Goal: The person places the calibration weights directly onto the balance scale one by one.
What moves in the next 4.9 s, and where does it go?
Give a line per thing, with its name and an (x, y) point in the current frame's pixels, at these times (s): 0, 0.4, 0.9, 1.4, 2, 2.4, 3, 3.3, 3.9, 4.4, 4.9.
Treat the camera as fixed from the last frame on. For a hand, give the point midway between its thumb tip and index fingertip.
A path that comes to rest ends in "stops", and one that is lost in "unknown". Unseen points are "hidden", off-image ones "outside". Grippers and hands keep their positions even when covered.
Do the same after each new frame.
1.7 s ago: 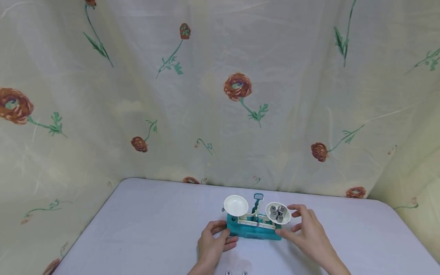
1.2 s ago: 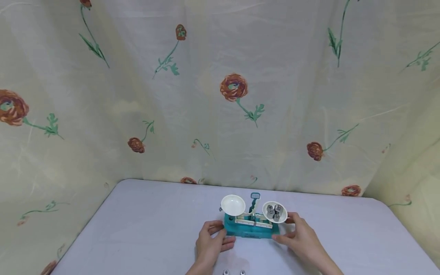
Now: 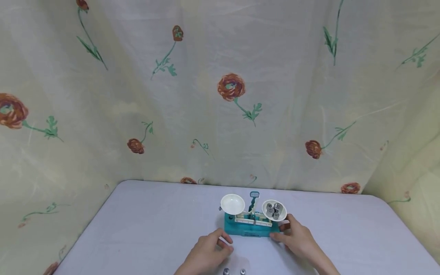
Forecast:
small silver calibration weight: (226, 271) (226, 271) (226, 271) (227, 271) (230, 266) (229, 244) (228, 212) (235, 208) (233, 203) (231, 199) (230, 197)
left hand: (237, 238) (240, 249) (239, 256) (235, 262) (234, 259) (237, 240) (236, 210) (241, 206) (240, 201) (237, 196) (237, 194)

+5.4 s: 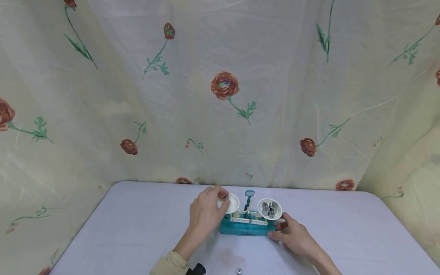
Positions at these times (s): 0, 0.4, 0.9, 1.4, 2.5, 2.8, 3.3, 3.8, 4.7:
left hand: (233, 194) (231, 192) (228, 194) (230, 198) (240, 228) (235, 245) (231, 264) (232, 269) (237, 274)

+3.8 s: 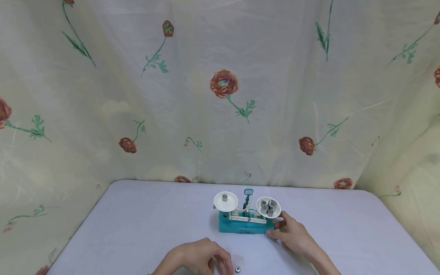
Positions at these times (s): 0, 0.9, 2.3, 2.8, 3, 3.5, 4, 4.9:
small silver calibration weight: hidden hidden hidden (236, 257) (236, 247) (232, 227) (226, 208) (221, 200)
left hand: (230, 268) (236, 273) (235, 269) (242, 251) (243, 242) (240, 222) (234, 203) (228, 197)

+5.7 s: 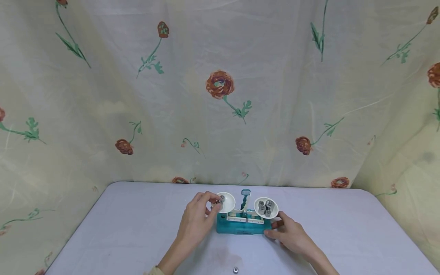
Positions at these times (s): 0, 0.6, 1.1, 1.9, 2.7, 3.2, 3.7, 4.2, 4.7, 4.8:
left hand: (225, 198) (225, 198) (229, 198) (242, 210) (252, 232) (256, 242) (257, 249) (258, 254) (254, 252) (253, 252)

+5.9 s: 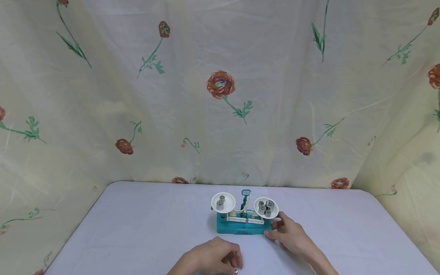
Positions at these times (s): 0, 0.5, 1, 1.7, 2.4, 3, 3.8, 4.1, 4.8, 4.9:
small silver calibration weight: (235, 270) (236, 270) (237, 268) (238, 262) (239, 240) (234, 221) (227, 209) stops
left hand: (242, 261) (240, 263) (241, 263) (243, 254) (245, 236) (241, 217) (234, 205) (232, 205) stops

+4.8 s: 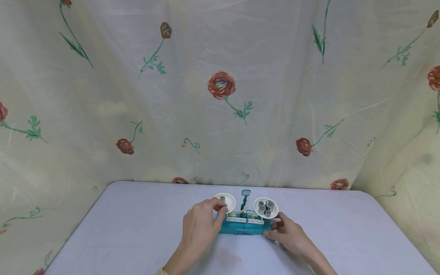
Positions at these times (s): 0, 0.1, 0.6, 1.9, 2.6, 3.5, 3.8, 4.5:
left hand: (231, 204) (230, 204) (231, 202) (240, 207) (247, 245) (242, 266) (239, 271) (238, 271)

